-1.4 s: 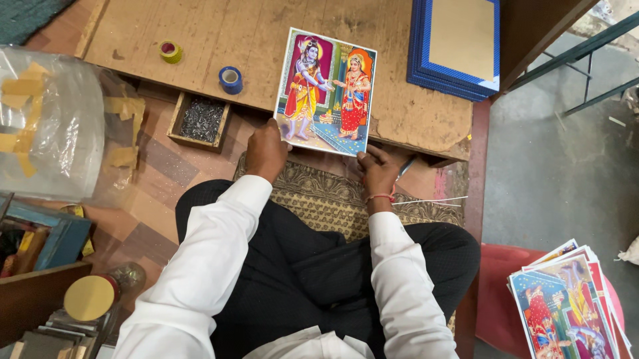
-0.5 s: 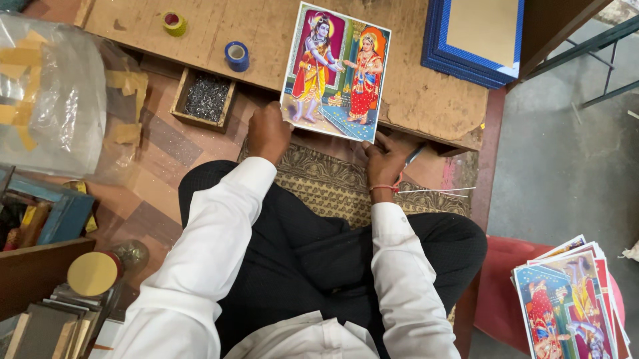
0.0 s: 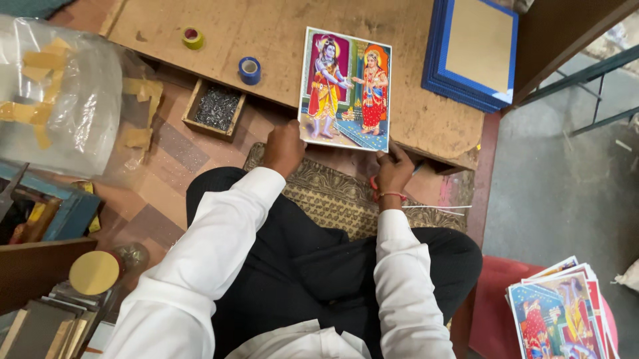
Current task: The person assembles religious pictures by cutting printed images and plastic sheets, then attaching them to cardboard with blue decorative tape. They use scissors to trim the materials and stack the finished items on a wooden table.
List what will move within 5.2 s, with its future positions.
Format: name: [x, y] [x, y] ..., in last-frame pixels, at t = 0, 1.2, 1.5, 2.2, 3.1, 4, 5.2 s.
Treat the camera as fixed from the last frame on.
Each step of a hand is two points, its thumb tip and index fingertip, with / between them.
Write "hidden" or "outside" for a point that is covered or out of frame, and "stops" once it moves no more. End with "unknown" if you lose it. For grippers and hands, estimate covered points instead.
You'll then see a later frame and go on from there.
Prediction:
clear plastic sheet: hidden hidden hidden hidden [88, 126] [337, 106] [334, 117]
orange-handled scissors: [375, 183] [375, 183] [375, 183] [375, 183] [375, 183] [375, 183] [389, 185]
left hand: [302, 140]/[299, 133] [143, 112]/[103, 107] [94, 104]/[61, 101] [39, 93]/[17, 91] [106, 73]/[114, 67] outside [356, 160]/[357, 162]
right hand: [379, 149]/[388, 135] [322, 198]/[325, 186] [321, 195]/[326, 185] [324, 201]/[331, 191] [315, 196]/[317, 185] [397, 164]/[393, 149] [374, 170]/[395, 175]

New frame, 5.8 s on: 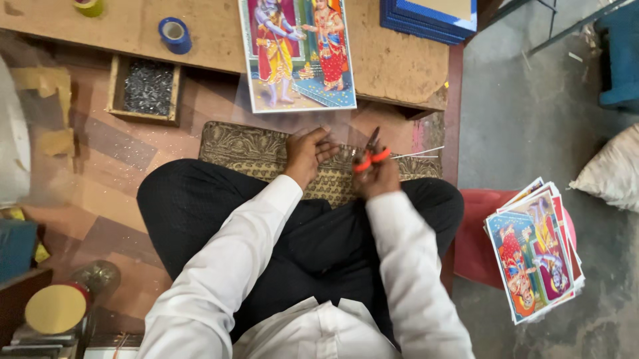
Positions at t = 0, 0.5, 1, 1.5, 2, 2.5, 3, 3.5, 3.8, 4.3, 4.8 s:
orange-handled scissors: [370, 154] [341, 181] [338, 182] [339, 182] [339, 182] [338, 183] [339, 185] [344, 177] [346, 176] [346, 176] [348, 165]
left hand: [326, 126]/[325, 127] [328, 128]/[327, 128] [329, 131]/[327, 130] [329, 132]/[328, 128] [331, 133]/[330, 132] [329, 132]/[329, 131] [329, 134]/[332, 132] [332, 137]/[333, 140] [333, 137]/[334, 139] [334, 139]/[335, 141] [334, 144]/[335, 147]
right hand: [380, 139]/[371, 145] [338, 194]/[328, 195] [335, 190]/[330, 185] [337, 191]/[331, 181] [336, 190]/[330, 183] [334, 192]/[331, 184] [334, 193]/[330, 187] [339, 183]/[334, 179] [341, 182]/[335, 177] [341, 181]/[335, 181] [345, 167]/[337, 175]

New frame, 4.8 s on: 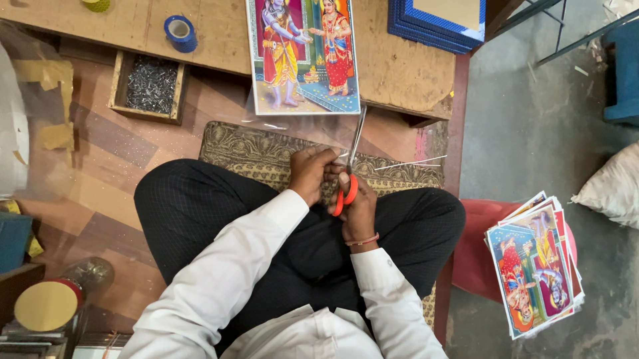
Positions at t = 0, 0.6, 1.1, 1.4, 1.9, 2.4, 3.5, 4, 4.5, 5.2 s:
clear plastic sheet: [300, 96] [300, 100] [300, 105] [300, 106] [300, 110] [299, 112] [298, 123] [298, 125] [298, 122] [304, 61]
orange-handled scissors: [348, 172] [351, 168] [353, 168] [352, 169] [358, 162] [360, 159] [365, 151] [368, 145] [404, 161] [357, 145]
left hand: [335, 150]/[336, 153] [335, 154]/[336, 159] [334, 163]/[330, 170] [333, 163]/[331, 170] [334, 171]/[333, 178] [334, 174]/[333, 180] [327, 184]/[325, 190] [324, 187]/[323, 193] [319, 182]/[317, 188] [345, 119]/[347, 119]
right hand: [345, 175]/[337, 182] [348, 171]/[338, 176] [351, 170]/[342, 180] [350, 171]/[342, 180] [355, 163]/[350, 176] [358, 160]/[352, 171] [363, 148]/[357, 160] [366, 143]/[357, 151] [404, 153]/[391, 161] [349, 145]/[359, 150]

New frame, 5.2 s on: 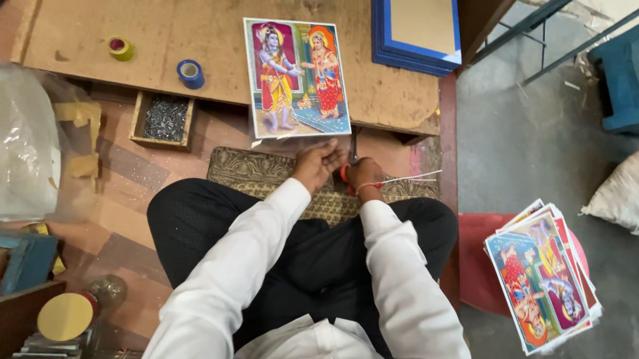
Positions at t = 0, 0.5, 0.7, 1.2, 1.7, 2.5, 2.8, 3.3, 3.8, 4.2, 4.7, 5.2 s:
clear plastic sheet: [297, 90] [301, 85] [299, 82] [299, 75] [299, 73] [298, 73] [298, 78] [299, 77] stops
left hand: [336, 137]/[338, 138] [273, 153]/[269, 112] [271, 146]/[270, 117] [274, 141]/[268, 113] [277, 141]/[268, 115] [284, 135]/[268, 115] [282, 137]/[256, 107] [276, 135]/[259, 122] [275, 131]/[258, 117] [272, 131]/[259, 129] stops
right hand: [344, 163]/[354, 168] [346, 154]/[364, 132] [336, 148]/[347, 118] [343, 133]/[345, 115] [338, 136]/[349, 116] [340, 134]/[352, 118] [340, 138]/[355, 122] [345, 136]/[353, 126] stops

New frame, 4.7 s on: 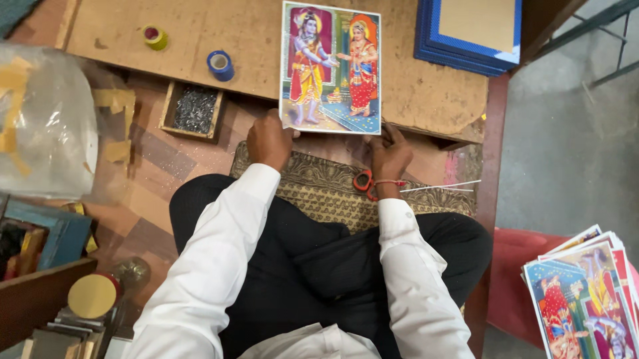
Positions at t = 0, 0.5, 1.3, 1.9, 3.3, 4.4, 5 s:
blue patterned tape roll: [221, 66] [221, 66] [221, 66] [221, 66] [325, 167] [264, 139] [267, 136]
left hand: [296, 131]/[281, 126] [295, 132]/[283, 126] [292, 132]/[281, 128] [293, 127]/[285, 126] [326, 178]/[324, 171] [283, 139]/[273, 130] [285, 133]/[277, 127]
right hand: [370, 137]/[382, 122] [370, 137]/[379, 126] [366, 138]/[380, 126] [368, 136]/[379, 127] [340, 167]/[340, 162] [379, 141]/[377, 147] [383, 137]/[381, 145]

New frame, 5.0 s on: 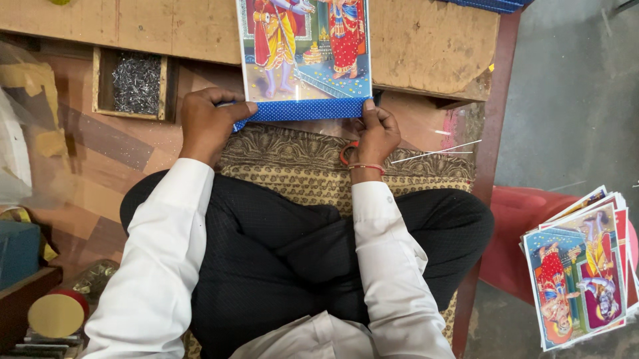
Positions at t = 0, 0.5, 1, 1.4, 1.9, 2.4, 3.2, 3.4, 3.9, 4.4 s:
blue patterned tape roll: [231, 115] [233, 115] [234, 115] [238, 113] [239, 112] [245, 114] [253, 121] stops
left hand: [252, 108]/[242, 100] [254, 108]/[246, 100] [255, 110]/[246, 102] [256, 104]/[247, 100] [255, 104]/[247, 101] [257, 103]/[249, 102] [269, 105]/[266, 102] [269, 106]/[264, 104] [271, 103]/[265, 103] [268, 110]/[274, 71]
right hand: [371, 102]/[369, 110] [373, 102]/[370, 110] [371, 99]/[368, 111] [372, 97]/[378, 90] [372, 97]/[378, 91] [373, 97]/[378, 89] [291, 139]/[279, 105] [344, 126]/[346, 96] [298, 100]/[337, 64] [272, 105]/[315, 61]

